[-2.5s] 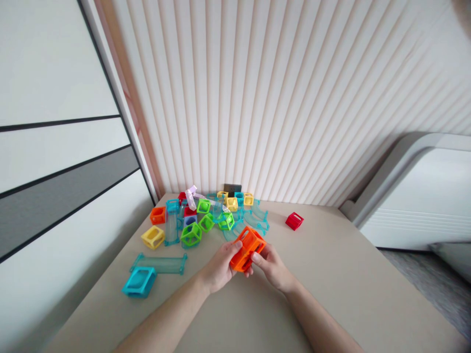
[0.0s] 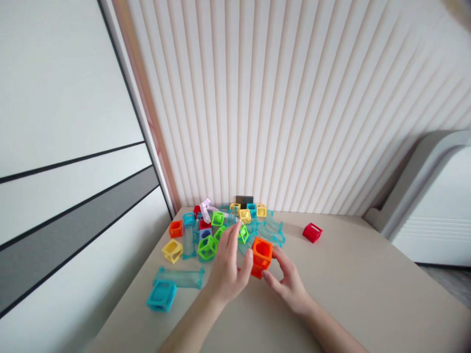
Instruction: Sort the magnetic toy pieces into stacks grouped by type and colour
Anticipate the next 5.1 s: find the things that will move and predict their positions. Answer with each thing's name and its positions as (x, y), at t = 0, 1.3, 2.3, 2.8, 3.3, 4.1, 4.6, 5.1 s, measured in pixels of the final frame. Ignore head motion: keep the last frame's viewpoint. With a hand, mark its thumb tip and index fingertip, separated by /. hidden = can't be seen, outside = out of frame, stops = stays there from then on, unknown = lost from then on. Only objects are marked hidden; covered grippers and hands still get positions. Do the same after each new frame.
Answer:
orange two-cube stack: (261, 257) (251, 269) (265, 252) (264, 257) (263, 258) (258, 268) (261, 264) (256, 274)
orange magnetic cube: (176, 228) (179, 225) (231, 218) (239, 237) (243, 239) (245, 241) (250, 237) (258, 242)
left hand: (249, 249)/(242, 223) (177, 228)/(184, 222) (228, 221)/(226, 210) (237, 241)/(231, 223) (241, 244)/(241, 233) (248, 249)/(244, 231) (254, 253)/(253, 235) (255, 251)/(257, 240)
right hand: (263, 269)/(260, 252) (258, 288)/(253, 264) (268, 263)/(267, 244) (265, 267)/(264, 244) (263, 266)/(262, 243) (264, 262)/(255, 245) (269, 261)/(260, 242) (267, 256)/(257, 244)

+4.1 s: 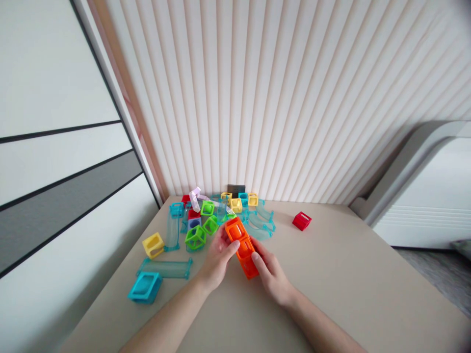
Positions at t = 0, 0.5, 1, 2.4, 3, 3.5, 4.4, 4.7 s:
orange two-cube stack: (248, 259) (251, 255) (245, 264) (248, 262) (253, 269) (255, 265) (242, 263) (244, 264)
orange magnetic cube: (235, 231) (240, 227) (248, 233) stops
left hand: (238, 240)/(235, 221) (244, 244)/(244, 226) (245, 242)/(248, 231) (244, 242)/(247, 236) (245, 243)/(245, 240) (245, 250)/(247, 234) (242, 241)/(246, 231) (244, 241)/(249, 235)
right hand: (253, 253)/(245, 235) (259, 251)/(251, 232) (257, 246)/(248, 235) (259, 245)/(248, 247) (261, 240)/(249, 247) (264, 238)/(250, 241) (260, 242)/(246, 236) (257, 243)/(248, 241)

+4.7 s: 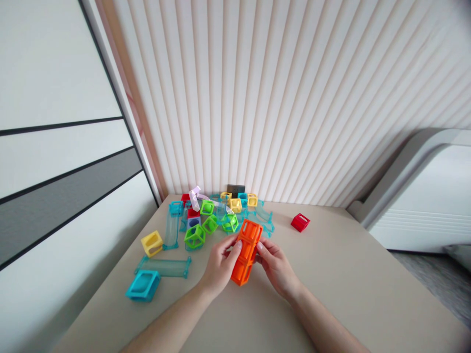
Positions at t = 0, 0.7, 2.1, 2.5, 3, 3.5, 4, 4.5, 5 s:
orange two-cube stack: (244, 264) (244, 264) (246, 263) (249, 261) (244, 246) (246, 244) (248, 244) (251, 246) (251, 247)
orange magnetic cube: (251, 233) (250, 235) (250, 235) (252, 234) (242, 218) (242, 217) (248, 218) stops
left hand: (244, 241)/(249, 235) (241, 241)/(245, 235) (245, 246)/(243, 230) (248, 246)/(244, 227) (246, 243)/(245, 233) (246, 244)/(242, 228) (246, 243)/(246, 228) (248, 245)/(250, 232) (248, 247)/(250, 231)
right hand: (257, 243)/(248, 241) (256, 245)/(249, 242) (254, 249)/(247, 238) (258, 245)/(250, 235) (259, 243)/(258, 228) (251, 251)/(251, 231) (257, 244)/(254, 226) (259, 245)/(260, 226) (258, 248)/(260, 229)

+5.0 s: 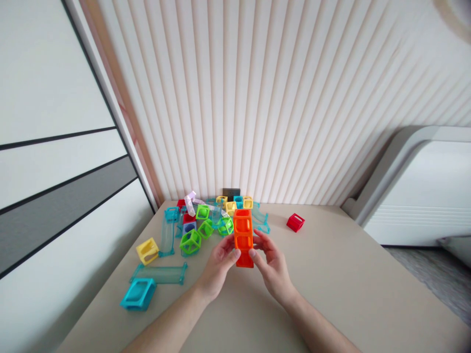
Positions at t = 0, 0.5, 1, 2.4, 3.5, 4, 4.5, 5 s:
orange two-cube stack: (244, 249) (251, 258) (251, 260) (265, 230) (328, 217) (328, 218) (326, 214) (325, 207)
orange magnetic cube: (243, 221) (255, 229) (256, 230) (269, 210) (336, 206) (335, 206) (333, 204) (332, 196)
left hand: (241, 249)/(243, 233) (247, 253)/(249, 241) (249, 255)/(250, 244) (240, 248)/(242, 249) (249, 258)/(248, 261) stops
right hand: (251, 249)/(254, 230) (264, 239)/(259, 223) (263, 238)/(261, 223) (263, 236)/(272, 220) (321, 218)/(335, 214) (320, 223)/(335, 216) (320, 220)/(332, 216) (320, 212)/(327, 211)

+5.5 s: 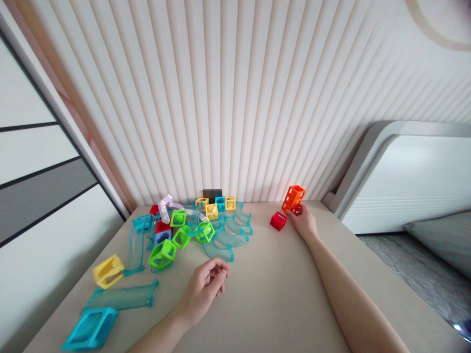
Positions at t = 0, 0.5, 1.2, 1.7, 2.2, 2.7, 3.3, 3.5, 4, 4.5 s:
red magnetic cube: (278, 221) (278, 221) (278, 222) (245, 234) (225, 258) (225, 256) (273, 229) stops
left hand: (228, 268)/(229, 273) (229, 270)/(229, 274) (228, 272)/(230, 276) (221, 263)/(223, 247) (221, 262)/(222, 264) (226, 267)/(231, 263) (230, 285)/(238, 284) (231, 289)/(240, 289) (214, 261)/(222, 247) (212, 260)/(219, 245)
right hand: (287, 210)/(294, 207) (288, 213)/(291, 207) (276, 223)/(280, 224) (245, 245)/(251, 228) (232, 268)/(230, 243) (233, 268)/(229, 241) (273, 229)/(271, 221) (269, 227)/(268, 219) (223, 266)/(216, 253) (239, 265)/(230, 259)

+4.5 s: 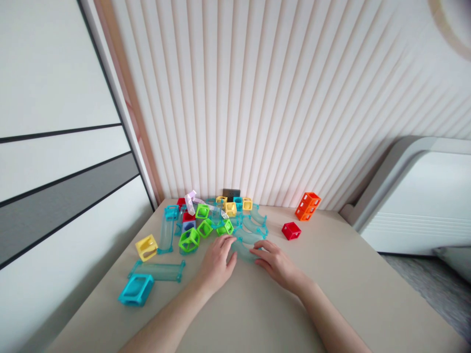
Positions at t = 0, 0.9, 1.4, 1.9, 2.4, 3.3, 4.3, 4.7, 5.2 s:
clear teal curved track: (244, 252) (247, 274) (247, 274) (247, 274) (249, 273) (249, 275) (249, 277) stops
clear teal curved track: (251, 237) (249, 241) (251, 242) (251, 243) (252, 244) (249, 270) (249, 273) stops
left hand: (233, 252)/(239, 239) (235, 283)/(240, 256) (238, 287)/(239, 266) (239, 286)/(237, 266) (241, 288)/(241, 264) (239, 282)/(241, 258) (232, 284)/(241, 260) stops
right hand: (257, 259)/(248, 253) (257, 249)/(250, 237) (263, 247)/(254, 241) (266, 244)/(257, 241) (267, 250)/(258, 244) (263, 275)/(254, 248) (269, 274)/(257, 251) (267, 278)/(254, 256) (268, 282)/(254, 258)

